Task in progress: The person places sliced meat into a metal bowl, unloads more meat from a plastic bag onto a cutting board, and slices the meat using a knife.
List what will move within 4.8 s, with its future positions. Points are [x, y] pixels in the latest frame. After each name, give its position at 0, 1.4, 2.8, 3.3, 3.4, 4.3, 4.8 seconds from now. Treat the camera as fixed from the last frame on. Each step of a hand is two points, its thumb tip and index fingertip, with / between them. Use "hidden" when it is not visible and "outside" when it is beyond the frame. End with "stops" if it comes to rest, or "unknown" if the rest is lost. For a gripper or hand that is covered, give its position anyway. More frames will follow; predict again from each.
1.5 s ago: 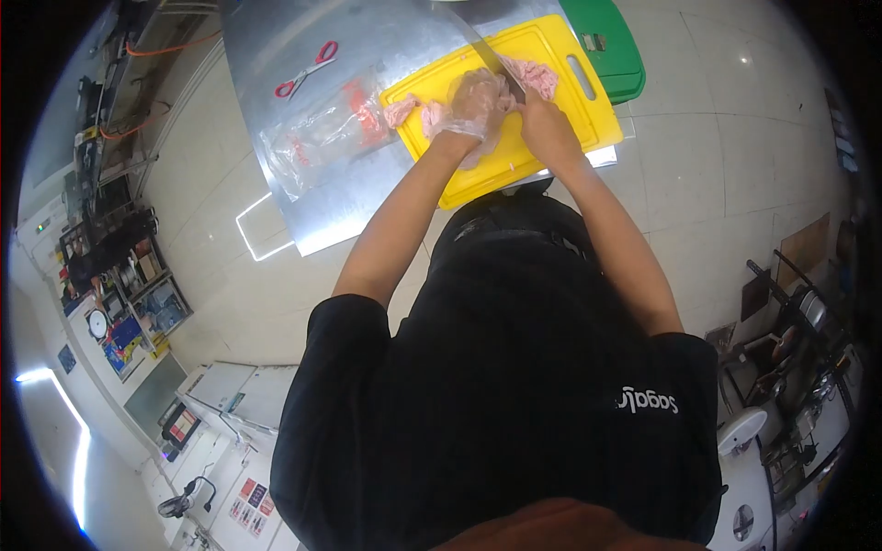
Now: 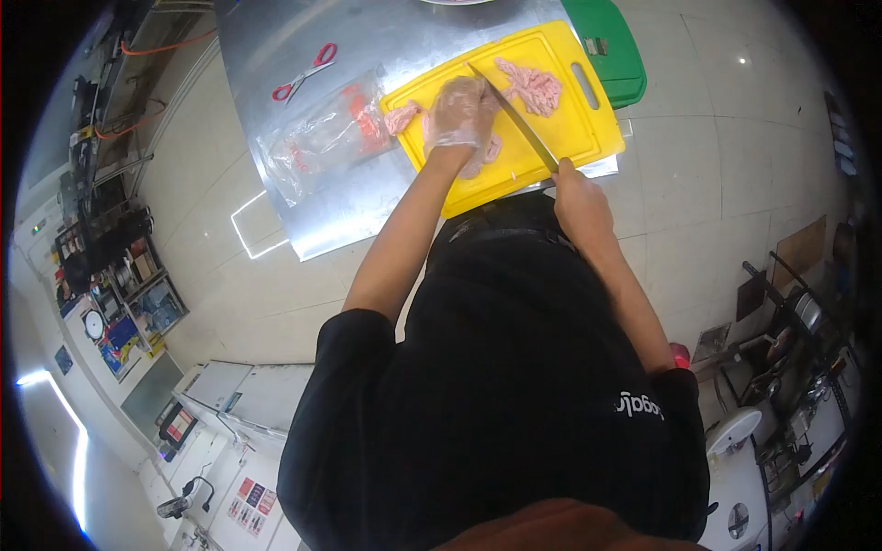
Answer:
large kitchen knife: [524, 127] [536, 32] [671, 225] [663, 154] [659, 155] [632, 138] [619, 128]
bunch of sliced raw meat: [533, 88] outside outside outside outside hidden hidden
clump of raw pink meat: [469, 146] [466, 147] [466, 147] [466, 147] [466, 147] [469, 149] [474, 168]
left hand: [491, 97]/[483, 93] outside outside outside outside [459, 139]/[457, 124] [510, 129]/[509, 131]
right hand: [557, 177]/[565, 177] [573, 90]/[580, 90] [659, 271]/[654, 275] [663, 209]/[660, 208] [659, 210]/[657, 209] [639, 192]/[640, 200] [632, 188]/[635, 189]

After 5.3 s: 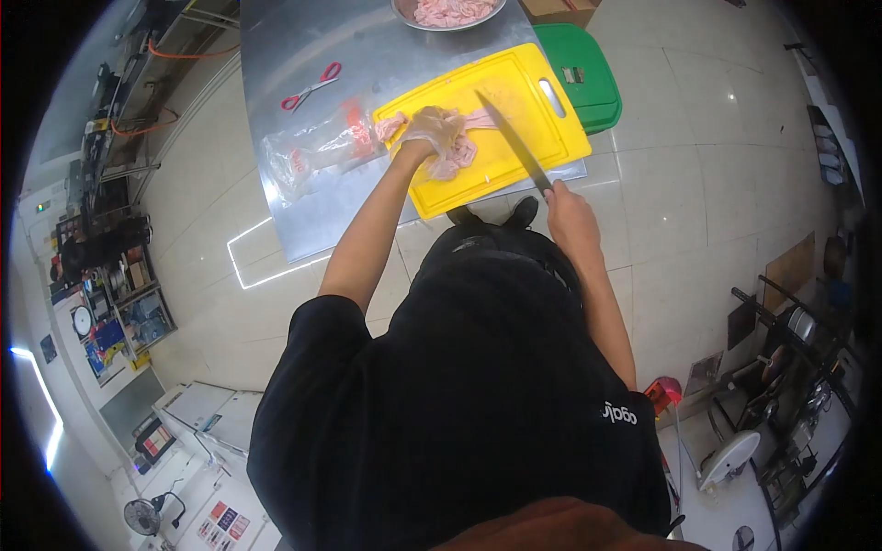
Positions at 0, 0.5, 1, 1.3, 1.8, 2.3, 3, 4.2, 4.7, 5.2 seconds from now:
large kitchen knife: [518, 147] [543, 121] [546, 132] [533, 144] [518, 152] [486, 112] [544, 113] [505, 144] [530, 127] [526, 133]
clump of raw pink meat: [458, 143] [464, 126] [463, 136] [462, 136] [464, 134] [468, 136] [460, 128] [454, 130] stops
left hand: [460, 117]/[453, 125] [491, 116]/[487, 114] [481, 154]/[492, 145] [484, 151]/[494, 137] [463, 121]/[465, 105] [489, 140]/[479, 125] [494, 140]/[487, 141] [482, 129]/[481, 131] [488, 116]/[485, 112] [476, 131]/[471, 122]
right hand: [550, 191]/[556, 198] [566, 170]/[571, 175] [569, 183]/[574, 191] [566, 189]/[572, 197] [560, 197]/[565, 201] [515, 149]/[522, 151] [567, 167]/[571, 172] [530, 191]/[535, 193] [548, 175]/[554, 180] [548, 182]/[554, 185]

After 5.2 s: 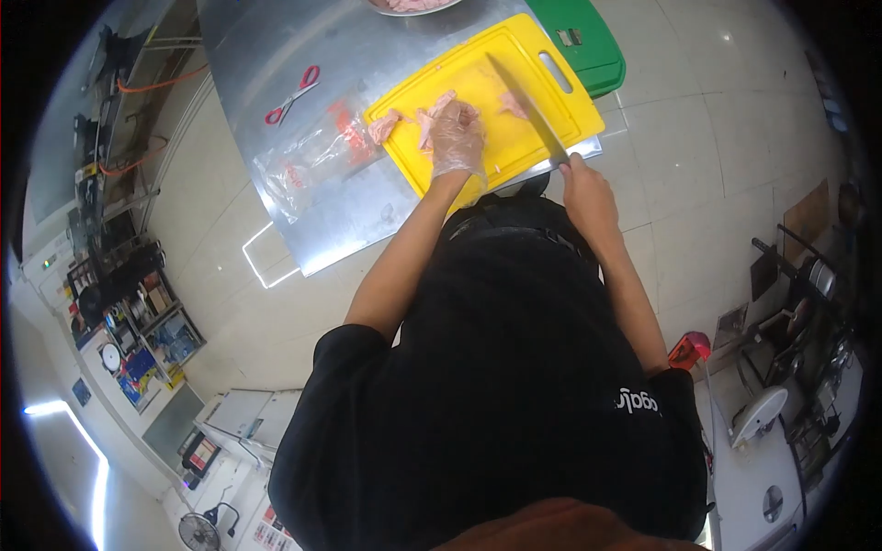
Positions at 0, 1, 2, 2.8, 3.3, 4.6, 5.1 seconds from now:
large kitchen knife: [533, 116] [535, 103] [535, 98] [550, 94] [554, 94] [545, 96] [534, 114]
clump of raw pink meat: [448, 121] [480, 122] [477, 117] [489, 115] [467, 141] [488, 114] [475, 119]
left hand: [478, 119]/[471, 110] [491, 100]/[469, 95] [494, 104]/[478, 99] [502, 104]/[495, 108] [465, 76]/[452, 85] [494, 84]/[490, 76] [463, 115]/[456, 106]
right hand: [563, 168]/[570, 170] [568, 164]/[575, 167] [569, 153]/[577, 160] [582, 151]/[586, 157] [586, 151]/[590, 156] [580, 153]/[585, 158] [567, 169]/[572, 173]

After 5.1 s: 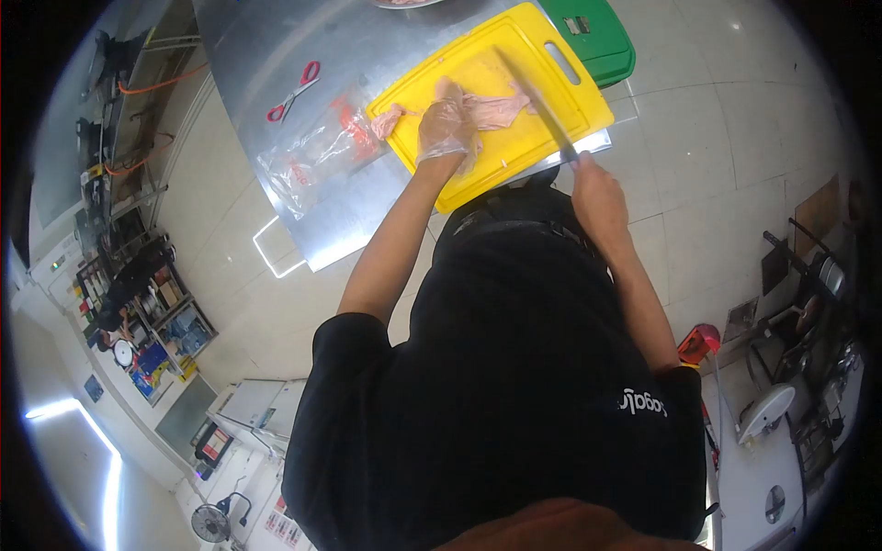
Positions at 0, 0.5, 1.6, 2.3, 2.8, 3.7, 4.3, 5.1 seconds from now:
large kitchen knife: [540, 107] [494, 77] [530, 106] [514, 93] [510, 119] [547, 94] [522, 121] [488, 86]
clump of raw pink meat: [480, 113] [465, 112] [475, 113] [463, 125] [470, 121] [461, 126] [475, 115] [462, 118]
left hand: [467, 108]/[460, 99] [505, 109]/[499, 101] [482, 94]/[475, 91] [473, 89]/[472, 91] [472, 95]/[463, 80] [474, 89]/[467, 86] [487, 115]/[465, 92] [490, 114]/[475, 101]
right hand: [575, 165]/[580, 169] [525, 127]/[530, 125] [567, 163]/[574, 168] [543, 140]/[550, 141] [551, 165]/[561, 169] [571, 149]/[579, 153] [559, 174]/[569, 176] [516, 131]/[526, 129]

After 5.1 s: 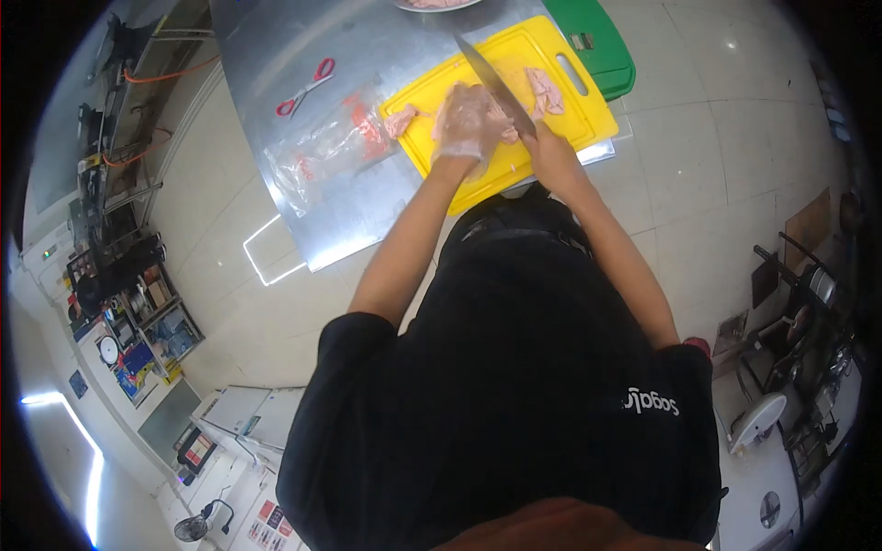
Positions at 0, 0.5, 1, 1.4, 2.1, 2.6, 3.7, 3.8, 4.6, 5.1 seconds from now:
large kitchen knife: [502, 92] [537, 87] [549, 97] [545, 120] [556, 98] [525, 130] [595, 104] [555, 120] [521, 127] [502, 93]
clump of raw pink meat: [475, 121] [470, 122] [477, 120] [472, 125] [477, 133] [480, 117] [471, 143] [468, 140] [482, 124] [484, 117]
left hand: [503, 118]/[489, 105] [502, 122]/[500, 118] [493, 119]/[489, 113] [475, 120]/[479, 116] [502, 96]/[495, 79] [494, 111]/[489, 109] [481, 82]/[473, 69] [455, 94]/[446, 85] [486, 112]/[475, 108] [506, 115]/[498, 111]
right hand: [527, 136]/[536, 135] [572, 139]/[581, 141] [576, 154]/[582, 154] [579, 178]/[585, 179] [578, 153]/[583, 155] [560, 185]/[569, 187] [608, 165]/[611, 162] [586, 179]/[590, 174] [562, 174]/[571, 174] [535, 143]/[538, 138]

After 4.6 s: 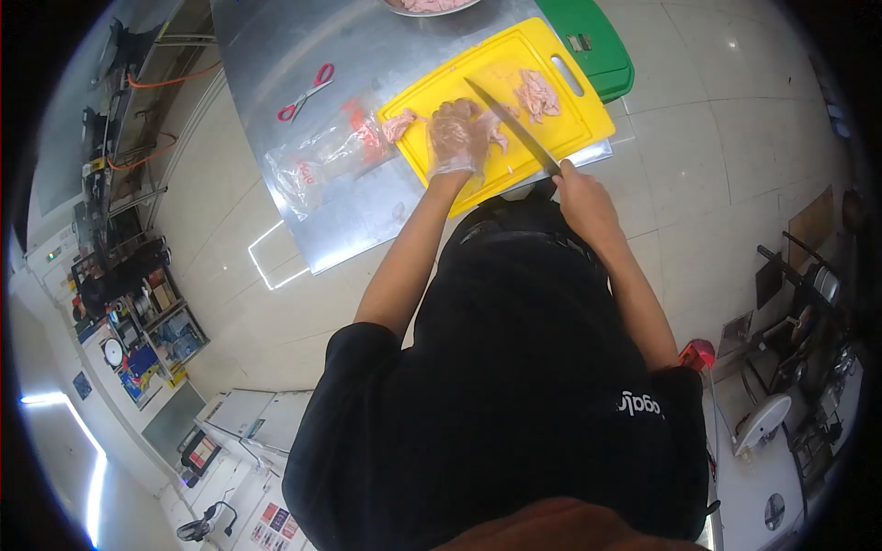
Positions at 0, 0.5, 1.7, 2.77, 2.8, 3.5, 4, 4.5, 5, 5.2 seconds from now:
large kitchen knife: [517, 129] [498, 96] [532, 114] [457, 100] [458, 100] [532, 89] [527, 114] [531, 114] [546, 93] [521, 122]
clump of raw pink meat: [478, 127] [480, 120] [496, 126] [485, 135] [484, 135] [463, 123] [479, 127] [431, 124] [488, 119] [485, 121]
left hand: [482, 115]/[471, 111] [503, 117]/[494, 114] [494, 136]/[491, 120] [496, 130]/[485, 126] [496, 131]/[485, 127] [472, 93]/[458, 103] [471, 104]/[462, 99] [419, 61]/[411, 58] [479, 102]/[467, 88] [483, 107]/[476, 105]
right hand: [559, 175]/[568, 175] [532, 145]/[534, 140] [575, 166]/[583, 165] [511, 132]/[518, 125] [507, 130]/[513, 122] [573, 135]/[582, 135] [571, 164]/[577, 164] [572, 162]/[579, 165] [577, 147]/[584, 152] [564, 168]/[571, 171]

